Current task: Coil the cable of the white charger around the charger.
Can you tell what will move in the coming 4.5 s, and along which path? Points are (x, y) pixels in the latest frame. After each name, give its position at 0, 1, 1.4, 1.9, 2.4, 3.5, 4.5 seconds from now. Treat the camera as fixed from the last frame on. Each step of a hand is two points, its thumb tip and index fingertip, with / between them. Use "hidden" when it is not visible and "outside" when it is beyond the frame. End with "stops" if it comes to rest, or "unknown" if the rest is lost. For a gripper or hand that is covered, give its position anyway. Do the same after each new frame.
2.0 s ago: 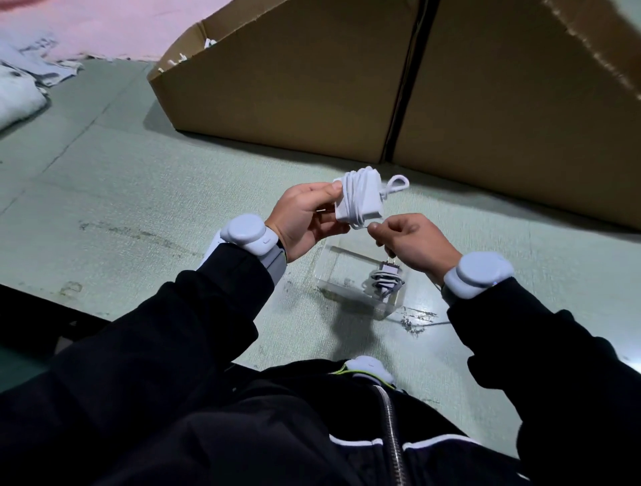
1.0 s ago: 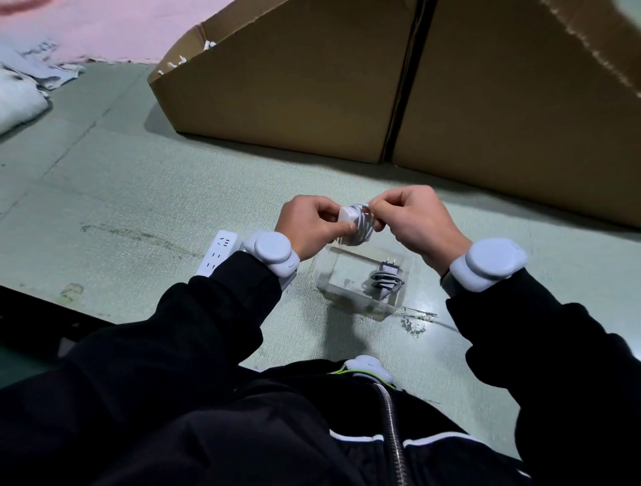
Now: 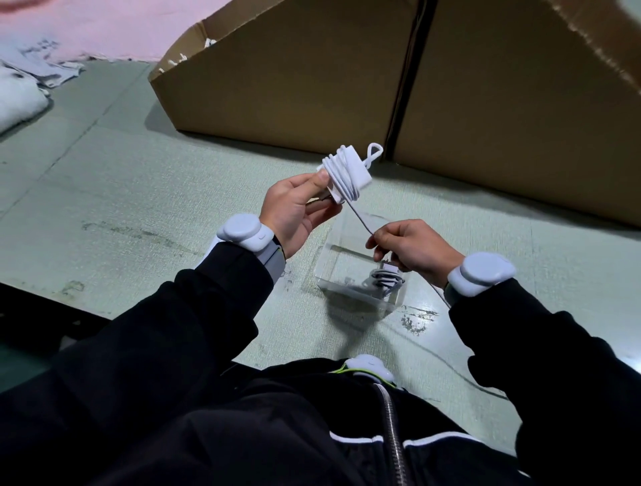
white charger with cable: (347, 173) (368, 229) (365, 220) (361, 207) (351, 190) (356, 183) (365, 224)
left hand: (326, 175)/(334, 181) (351, 229)/(350, 224) (351, 222)/(351, 213) (354, 206)/(348, 201) (341, 189)/(337, 190) (333, 178)/(350, 182) (360, 212)/(356, 213)
right hand: (374, 233)/(368, 249) (390, 196)/(392, 219) (393, 196)/(386, 208) (384, 194)/(379, 200) (381, 194)/(363, 185) (364, 225)/(366, 248) (386, 190)/(383, 212)

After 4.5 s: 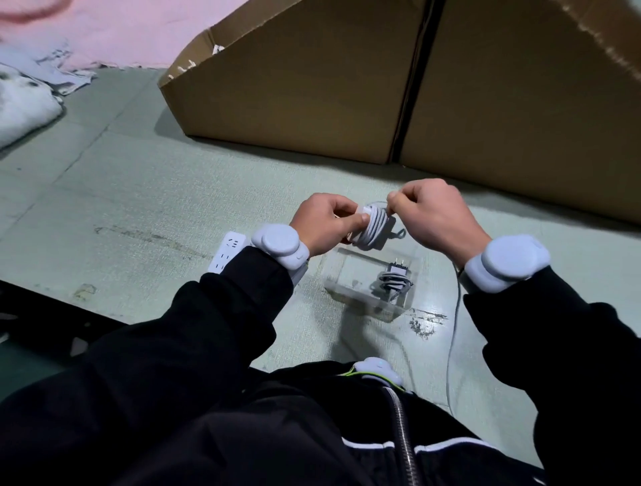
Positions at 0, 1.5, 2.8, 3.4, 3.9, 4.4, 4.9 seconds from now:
white charger with cable: (373, 226) (382, 203) (368, 230) (356, 219) (345, 183) (351, 181) (375, 234)
left hand: (368, 215)/(363, 216) (363, 192)/(377, 198) (361, 224)/(359, 215) (348, 211)/(347, 207) (329, 180)/(340, 184) (332, 172)/(348, 179) (364, 220)/(371, 223)
right hand: (394, 193)/(391, 215) (386, 225)/(399, 247) (408, 189)/(403, 202) (380, 206)/(369, 215) (364, 224)/(353, 238) (375, 229)/(387, 255) (399, 187)/(412, 206)

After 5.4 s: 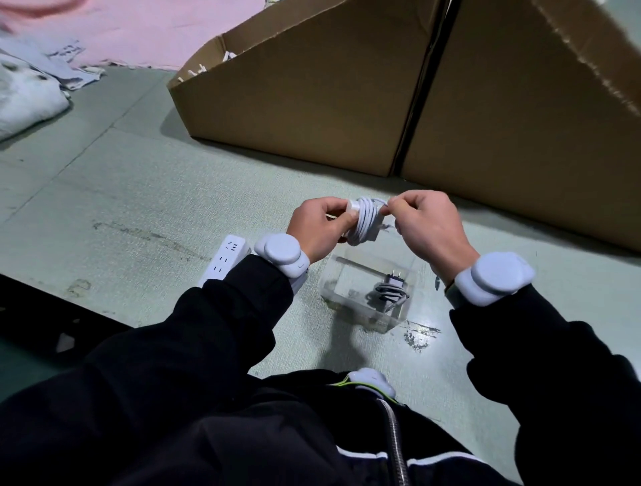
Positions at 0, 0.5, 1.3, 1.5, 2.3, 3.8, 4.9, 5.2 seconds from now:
white charger with cable: (366, 220) (353, 196) (346, 215) (344, 220) (352, 221) (348, 247) (351, 248) (353, 247)
left hand: (353, 209)/(353, 206) (337, 193)/(347, 195) (346, 189)/(353, 206) (350, 193)/(357, 210) (355, 193)/(362, 212) (368, 228)/(363, 251) (371, 229)/(356, 244) (363, 221)/(354, 239)
right hand: (394, 200)/(381, 215) (365, 216)/(353, 233) (371, 239)/(385, 250) (381, 234)/(384, 233) (389, 208)/(371, 202) (368, 232)/(375, 210) (376, 227)/(392, 216) (379, 225)/(381, 218)

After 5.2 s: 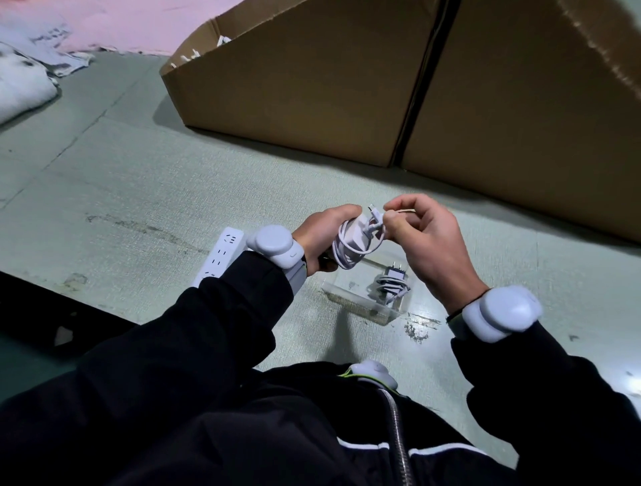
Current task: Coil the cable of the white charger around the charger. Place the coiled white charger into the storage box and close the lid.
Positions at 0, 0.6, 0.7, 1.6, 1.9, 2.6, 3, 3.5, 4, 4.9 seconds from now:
white charger with cable: (356, 240) (359, 246) (361, 246) (359, 245) (361, 259) (353, 265) stops
clear plastic storage box lid: (379, 240) (379, 240) (379, 240) (379, 240) (379, 240) (379, 240) (379, 240) (381, 226) (379, 235) (368, 265)
left hand: (365, 213)/(356, 232) (371, 211)/(356, 238) (371, 211)/(362, 240) (345, 235)/(355, 233) (352, 250)/(363, 248) (348, 247)/(357, 251) (339, 237)/(338, 230) (338, 230)/(343, 234) (319, 210)/(336, 231) (338, 280)/(332, 231)
right hand: (382, 217)/(384, 210) (384, 224)/(384, 223) (388, 224)/(390, 225) (398, 262)/(398, 258) (392, 270)/(393, 268) (395, 264)/(393, 261) (411, 263)/(416, 256) (402, 250)/(429, 235) (443, 233)/(416, 239) (385, 296)/(409, 250)

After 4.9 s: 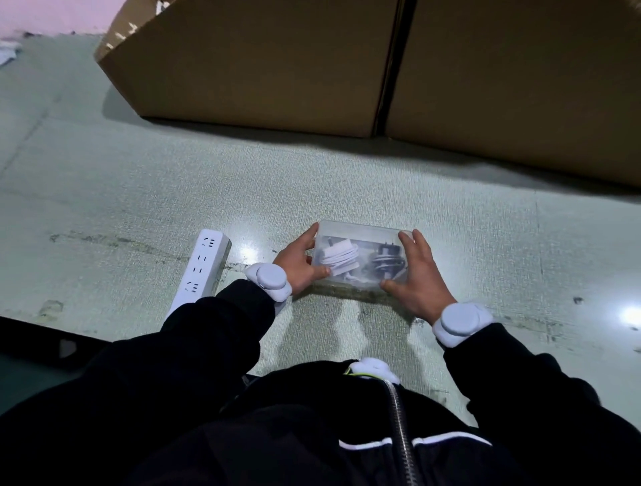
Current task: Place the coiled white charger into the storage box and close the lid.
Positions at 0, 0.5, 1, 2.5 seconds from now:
left hand: (330, 273)/(317, 221) (339, 267)/(324, 218) (346, 276)/(340, 227) (341, 259)/(336, 226)
right hand: (381, 284)/(402, 232) (366, 268)/(384, 229) (365, 276)/(380, 231) (381, 260)/(389, 234)

